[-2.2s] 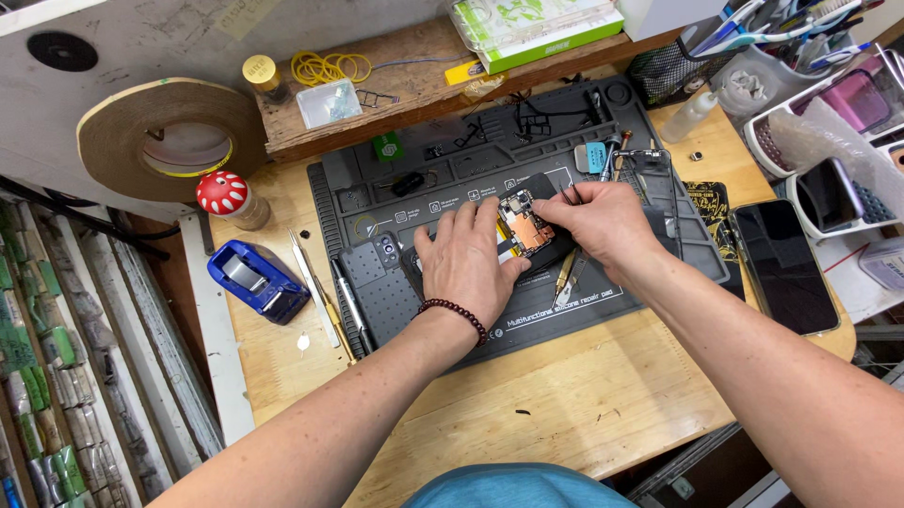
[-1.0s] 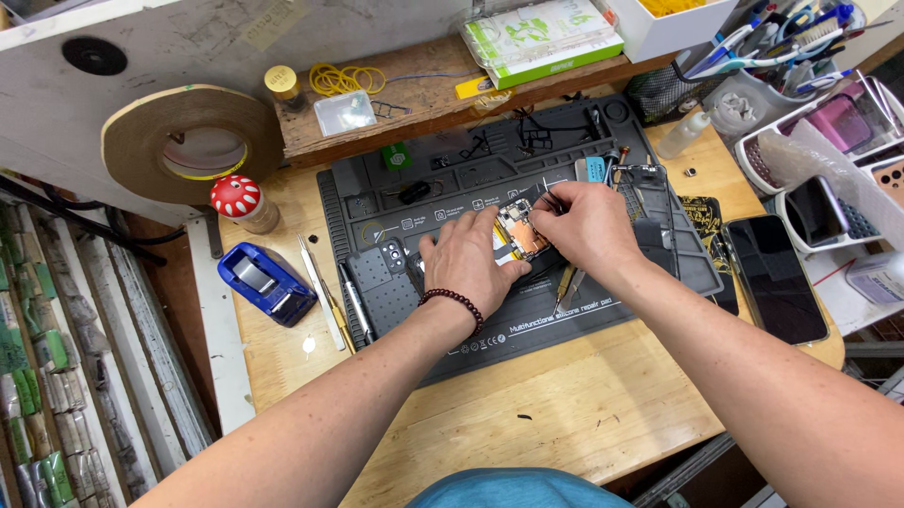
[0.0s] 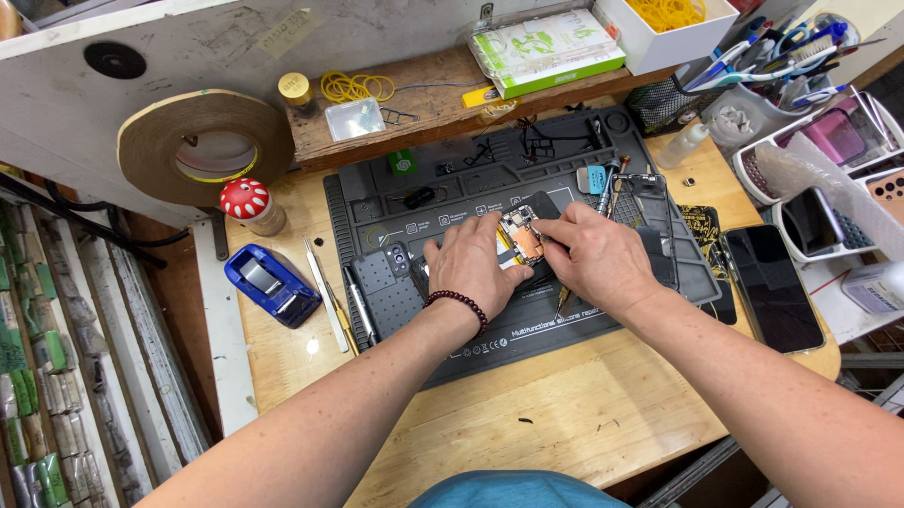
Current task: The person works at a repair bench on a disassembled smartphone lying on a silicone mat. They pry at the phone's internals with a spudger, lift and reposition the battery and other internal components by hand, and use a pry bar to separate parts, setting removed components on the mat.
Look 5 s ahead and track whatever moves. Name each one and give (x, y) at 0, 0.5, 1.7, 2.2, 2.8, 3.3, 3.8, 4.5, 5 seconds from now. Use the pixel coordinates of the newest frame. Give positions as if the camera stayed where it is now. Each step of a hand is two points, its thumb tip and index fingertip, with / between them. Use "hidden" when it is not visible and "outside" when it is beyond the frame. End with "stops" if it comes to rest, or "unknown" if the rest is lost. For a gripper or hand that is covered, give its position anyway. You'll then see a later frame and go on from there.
dark metal tweezers: hidden hidden (538, 232) (532, 225) (570, 209) hidden hidden (550, 200) hidden
right hand: (544, 244)/(535, 225) (541, 245)/(535, 228) (524, 235)/(519, 220) (522, 234)/(515, 215) (551, 217)/(550, 206) (526, 222)/(536, 218) (526, 223)/(534, 216) (541, 215)/(547, 196) (559, 212)/(546, 198)

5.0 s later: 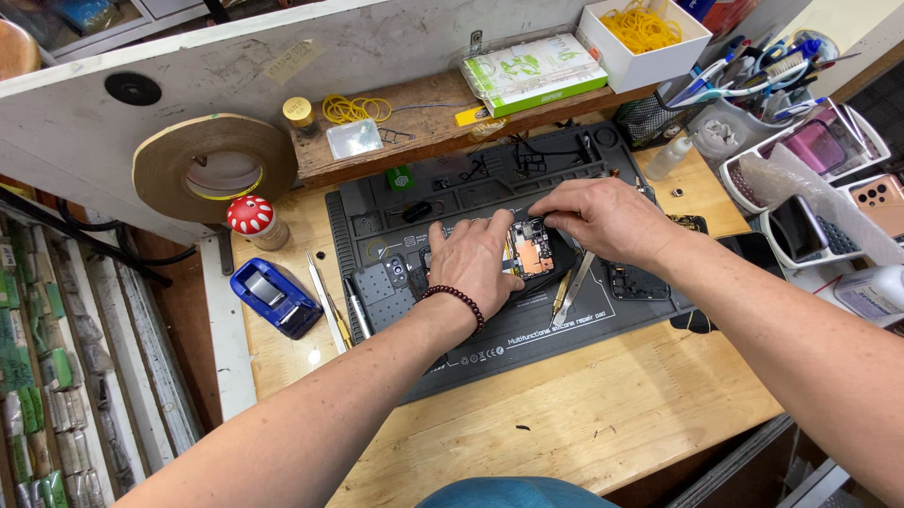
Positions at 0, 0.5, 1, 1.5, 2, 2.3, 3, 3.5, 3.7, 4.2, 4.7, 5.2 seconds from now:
flat metal pry tool: (573, 289) (573, 289) (573, 289) (573, 289) (573, 289) (573, 289) (573, 289) (584, 294) (595, 300) (623, 246) (630, 220) (615, 228)
dark metal tweezers: hidden hidden hidden hidden (532, 186) (540, 201) (586, 204) (609, 216) stops
right hand: (549, 225)/(536, 212) (547, 223)/(536, 213) (556, 225)/(535, 217) (529, 207)/(515, 205) (526, 199)/(517, 196) (530, 207)/(520, 209) (578, 217)/(583, 202) (571, 277)/(596, 244) (584, 276)/(594, 268) (602, 248)/(605, 240) (566, 218)/(574, 219) (559, 222)/(567, 225)

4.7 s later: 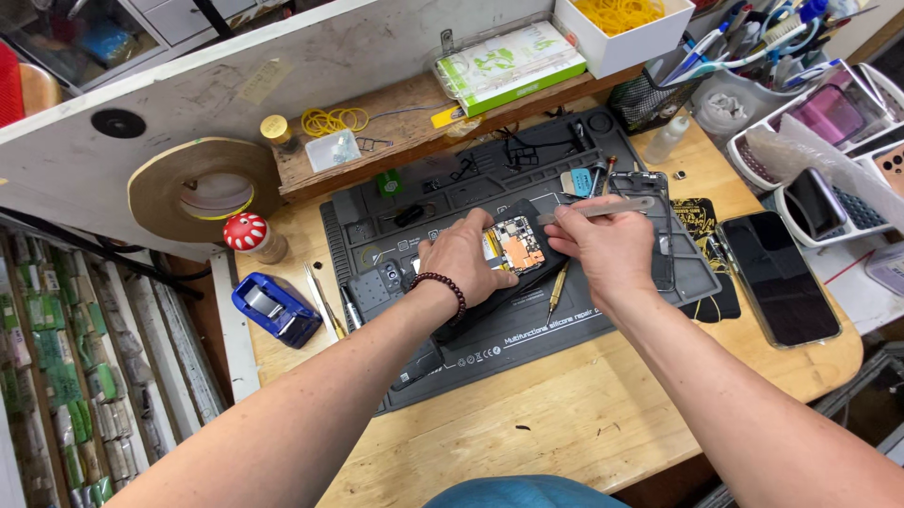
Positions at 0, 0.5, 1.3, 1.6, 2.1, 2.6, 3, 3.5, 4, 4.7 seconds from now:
flat metal pry tool: (599, 209) (588, 217) (582, 226) (584, 225) (582, 207) (580, 203) (577, 205) (574, 202) (572, 193) (570, 190)
left hand: (513, 285)/(487, 227) (516, 284)/(489, 225) (517, 283)/(490, 224) (517, 283)/(490, 225) (517, 284)/(490, 225) (516, 286)/(496, 220) (528, 281)/(505, 219) stops
right hand: (559, 208)/(568, 208) (553, 212)/(563, 216) (546, 216)/(557, 224) (555, 214)/(563, 217) (554, 208)/(557, 210) (554, 207)/(555, 211) (550, 206)/(555, 212) (548, 205)/(557, 211) (551, 204)/(558, 201) (550, 201)/(557, 199)

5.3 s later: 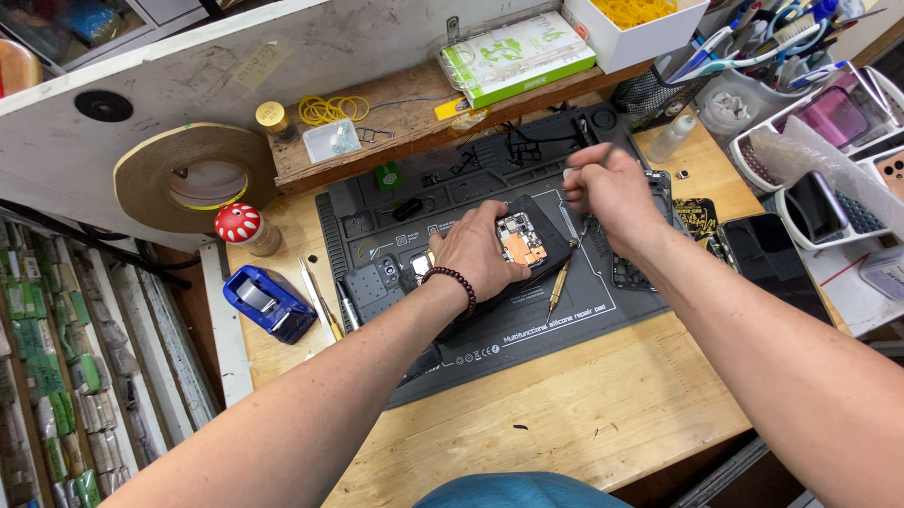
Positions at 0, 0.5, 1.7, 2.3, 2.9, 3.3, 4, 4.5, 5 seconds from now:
flat metal pry tool: (589, 172) (539, 176) (531, 201) (530, 191) (749, 151) (734, 167) (585, 183) stops
small camera module: (518, 222) (519, 218) hidden hidden (721, 169) (697, 181) stops
right hand: (571, 175)/(565, 167) (540, 198)/(525, 188) (528, 211)/(526, 202) (525, 205)/(532, 202) (728, 167)/(731, 170) (720, 179)/(724, 190) (568, 182)/(570, 182) stops

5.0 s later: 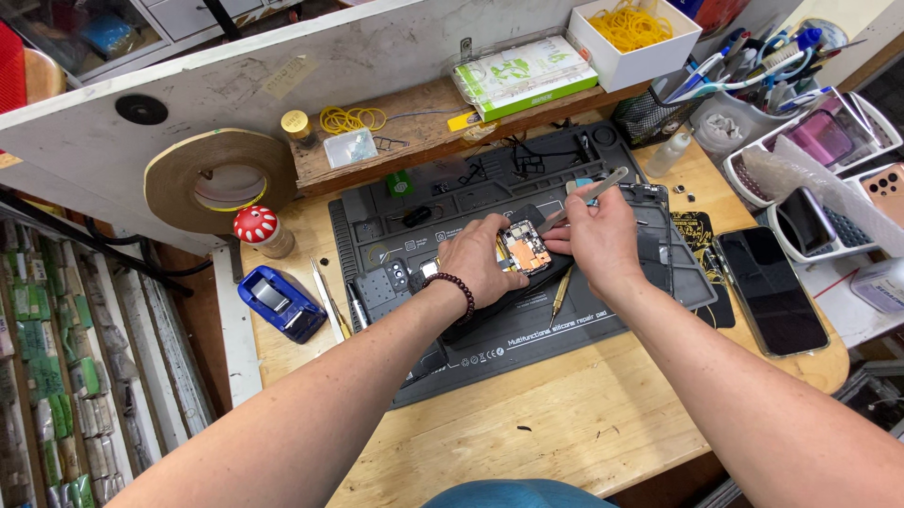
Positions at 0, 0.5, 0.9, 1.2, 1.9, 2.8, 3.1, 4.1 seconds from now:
flat metal pry tool: (583, 199) (579, 195) (571, 191) (559, 183) (541, 176) (530, 181) stops
right hand: (568, 198)/(570, 194) (563, 196)/(565, 193) (562, 193)/(560, 193) (548, 182)/(546, 188) (534, 184)/(533, 189) (522, 191)/(525, 197) (526, 199)/(528, 200) (522, 206)/(526, 200)

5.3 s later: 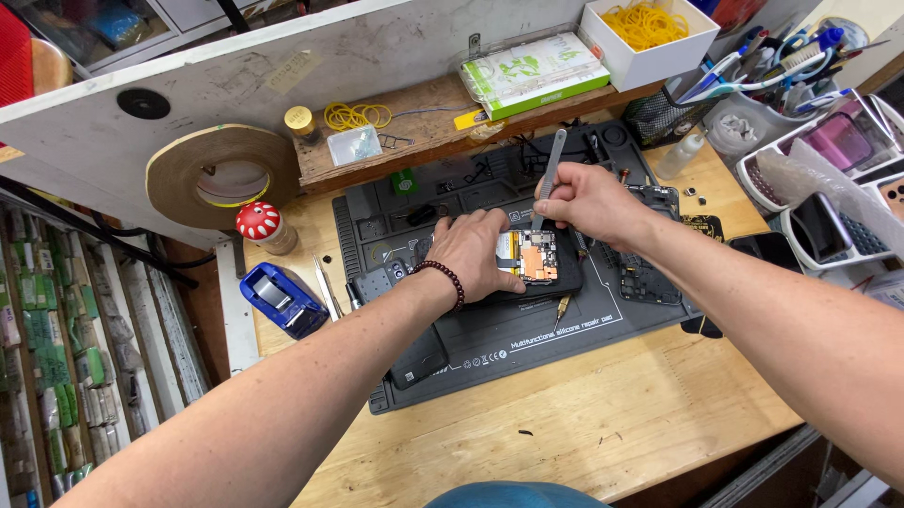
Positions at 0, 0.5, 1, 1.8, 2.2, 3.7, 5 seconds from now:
motherboard with copper shield: (537, 257) (537, 257) (537, 257) (543, 247) (559, 254) (572, 278) (573, 282)
flat metal pry tool: (548, 179) (545, 180) (549, 177) (566, 197) (593, 208) (621, 269) (607, 273)
left hand: (520, 294)/(503, 230) (520, 296)/(518, 233) (522, 298)/(517, 227) (533, 288)/(515, 220) (537, 287)/(514, 219) (538, 283)/(509, 218) (545, 237)/(515, 211)
right hand: (535, 209)/(540, 202) (534, 208)/(539, 204) (538, 205)/(540, 199) (555, 226)/(562, 227) (582, 234)/(586, 236) (594, 289)/(598, 293) (593, 292)/(596, 293)

